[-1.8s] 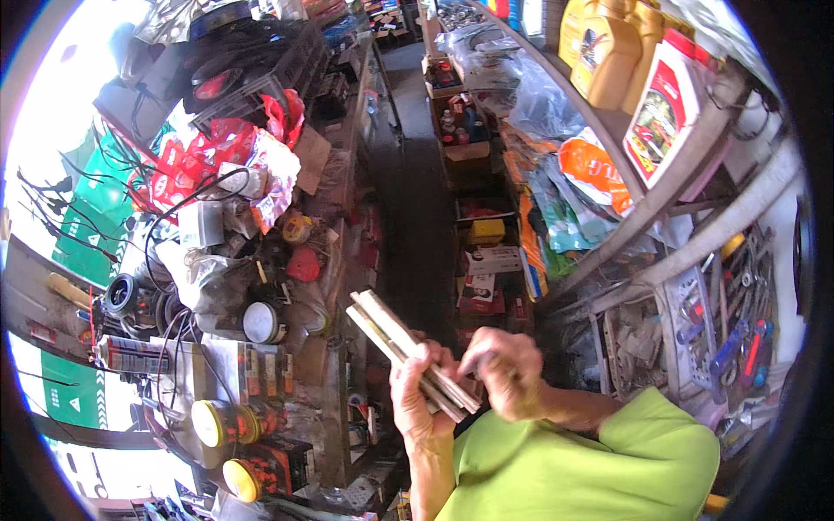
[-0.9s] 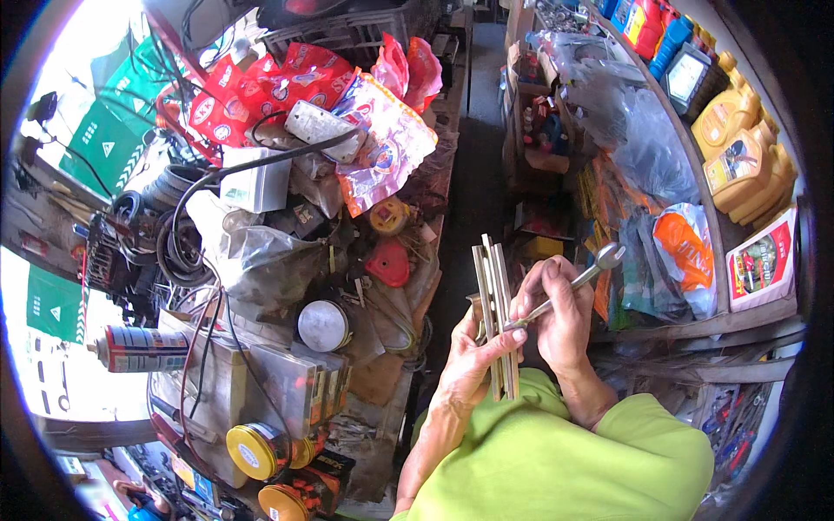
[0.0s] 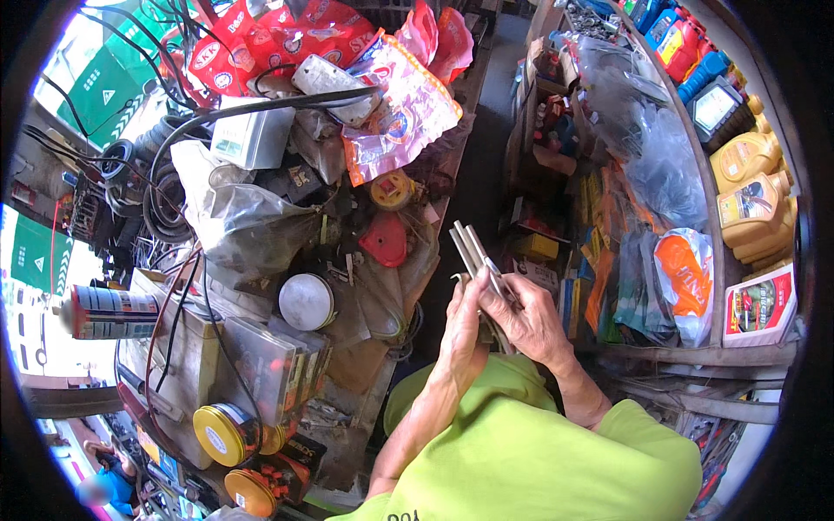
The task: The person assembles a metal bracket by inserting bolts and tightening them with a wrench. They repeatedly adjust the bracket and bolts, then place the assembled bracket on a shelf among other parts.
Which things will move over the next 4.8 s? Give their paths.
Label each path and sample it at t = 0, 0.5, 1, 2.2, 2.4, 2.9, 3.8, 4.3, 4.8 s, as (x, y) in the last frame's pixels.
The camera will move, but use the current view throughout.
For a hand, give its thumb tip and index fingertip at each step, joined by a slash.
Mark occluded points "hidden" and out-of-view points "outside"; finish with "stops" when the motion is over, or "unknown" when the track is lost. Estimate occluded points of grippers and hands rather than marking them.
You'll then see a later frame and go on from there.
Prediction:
bundle of brass-coloured metal brackets: (483, 284) (480, 272) (468, 262) (539, 121) (528, 118) (512, 111) (535, 28) (527, 20) (522, 23)
steel open-ended wrench: (504, 289) (509, 268) (501, 268) (562, 128) (550, 124) (552, 82) (552, 33) (541, 28) (529, 23)
left hand: (474, 275)/(486, 278) (471, 262)/(496, 264) (458, 269)/(472, 260) (530, 131)/(534, 131) (520, 130)/(524, 132) (495, 119)/(502, 124) (531, 34)/(526, 37) (512, 19)/(521, 27) (518, 25)/(523, 34)
right hand: (485, 297)/(493, 290) (489, 292)/(487, 273) (478, 290)/(475, 269) (545, 137)/(540, 129) (533, 130)/(532, 124) (513, 116)/(517, 118) (539, 29)/(539, 31) (529, 22)/(534, 23) (526, 21)/(527, 22)

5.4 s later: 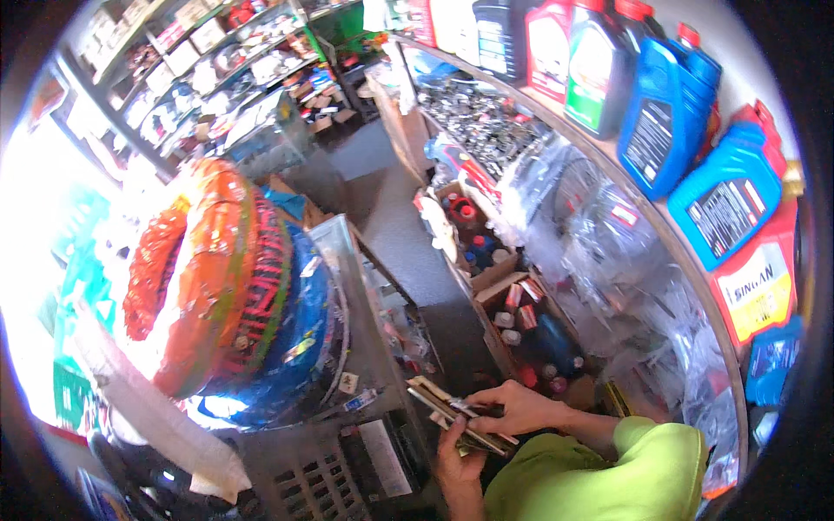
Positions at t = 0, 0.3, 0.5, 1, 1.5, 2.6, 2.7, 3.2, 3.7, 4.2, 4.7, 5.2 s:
bundle of brass-coloured metal brackets: (460, 418) (443, 363) (423, 296) (391, 210) (377, 198) (357, 128) (356, 129) (347, 128) (380, 114) (379, 134) (375, 121) (391, 138)
steel open-ended wrench: (482, 412) (464, 351) (441, 281) (404, 193) (392, 185) (361, 120) (355, 122) (356, 108) (395, 118) (412, 125) (396, 110) (402, 123)
left hand: (455, 420)/(459, 407) (442, 364)/(440, 355) (423, 298)/(425, 293) (390, 229)/(392, 224) (370, 216)/(378, 206) (348, 137)/(364, 138) (348, 136)/(365, 140) (346, 116)/(357, 120) (382, 100)/(397, 105) (379, 127)/(394, 129) (373, 116)/(389, 117) (388, 134)/(402, 132)
right hand: (472, 427)/(459, 406) (455, 366)/(445, 348) (434, 293)/(426, 281) (404, 198)/(400, 189) (383, 183)/(381, 186) (358, 121)/(358, 121) (352, 123)/(354, 123) (351, 110)/(360, 116) (385, 117)/(394, 121) (404, 126)/(413, 125) (390, 114)/(402, 103) (445, 151)/(453, 150)

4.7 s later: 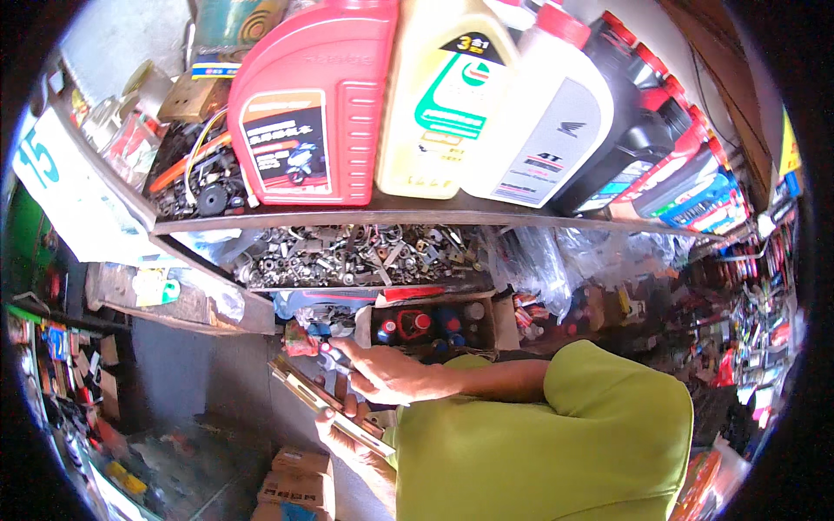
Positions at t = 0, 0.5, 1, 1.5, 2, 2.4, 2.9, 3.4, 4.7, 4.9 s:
bundle of brass-coloured metal brackets: (331, 409) (397, 397) (422, 377) (416, 382) (403, 393) (404, 400) (394, 411) (385, 414) (387, 421) (388, 421)
steel open-ended wrench: (347, 366) (402, 372) (454, 375) (446, 376) (429, 389) hidden hidden hidden (412, 410) (413, 412)
clear plastic bag of black cables: (524, 264) (524, 264) (524, 264) (529, 240) (563, 246) (534, 243) (567, 245) (577, 254) (558, 277) (558, 277)
left hand: (330, 411)/(318, 376) (393, 401)/(376, 372) (427, 379)/(410, 353) (417, 386)/(395, 357) (397, 395)/(382, 364) (396, 402)/(384, 374) (390, 407)/(369, 378) (376, 414)/(361, 383) (378, 422)/(357, 392) (379, 423)/(358, 393)
right hand: (353, 382)/(329, 344) (442, 326)/(437, 313) (490, 278)/(484, 273) (514, 256)/(512, 251) (553, 232)/(552, 224) (501, 276)/(485, 278) (556, 229)/(554, 227) (555, 229)/(551, 215) (472, 253)/(463, 244) (471, 255)/(466, 250)

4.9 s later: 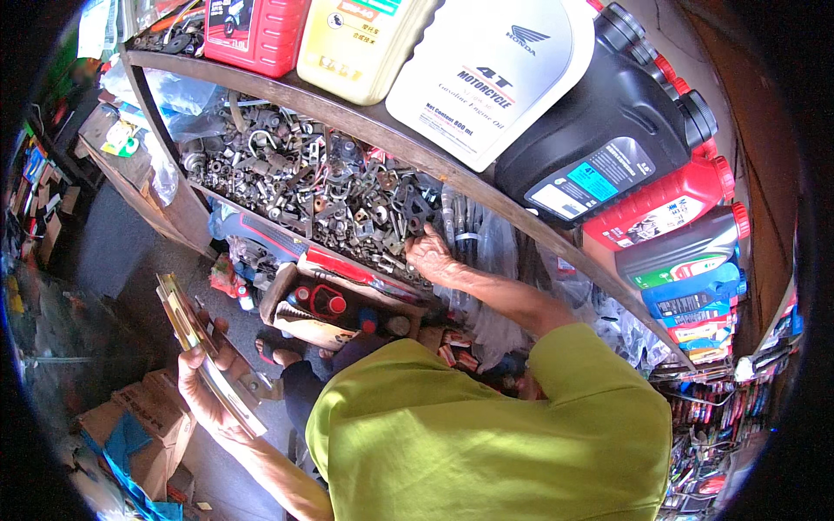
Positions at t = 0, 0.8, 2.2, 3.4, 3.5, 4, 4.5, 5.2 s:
bundle of brass-coloured metal brackets: (210, 357) (215, 355) (207, 358) (212, 355) (214, 353) (216, 354) (207, 357) (233, 347)
steel open-ended wrench: (242, 365) (249, 363) (240, 361) (247, 362) (249, 361) (250, 362) (241, 360) (271, 353)
left hand: (196, 350)/(199, 309) (202, 345)/(205, 309) (194, 348)/(197, 312) (198, 347)/(203, 313) (198, 348)/(203, 313) (202, 344)/(207, 311) (194, 348)/(199, 314) (226, 339)/(229, 305)
right hand: (415, 257)/(413, 251) (391, 179)/(397, 175) (397, 250)/(384, 241) (394, 196)/(401, 190) (401, 232)/(404, 232) (413, 269)/(407, 262) (411, 267)/(406, 254) (334, 247)/(340, 243)

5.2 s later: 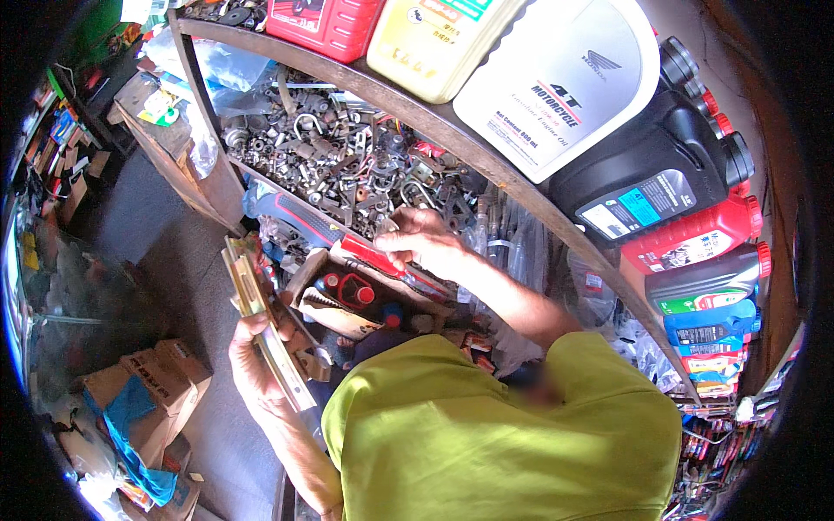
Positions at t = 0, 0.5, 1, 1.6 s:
bundle of brass-coloured metal brackets: (267, 326) (280, 320) (295, 319) (336, 325)
steel open-ended wrench: (305, 336) (323, 337) (335, 337) (366, 344)
large flat metal washer: (387, 233) (312, 280) (297, 271) hidden
left hand: (262, 317)/(267, 283) (279, 317)/(279, 283) (293, 317)/(291, 301) (342, 318)/(334, 298)
right hand: (382, 239)/(386, 235) (320, 276)/(308, 248) (313, 274)/(306, 258) (331, 308)/(338, 313)

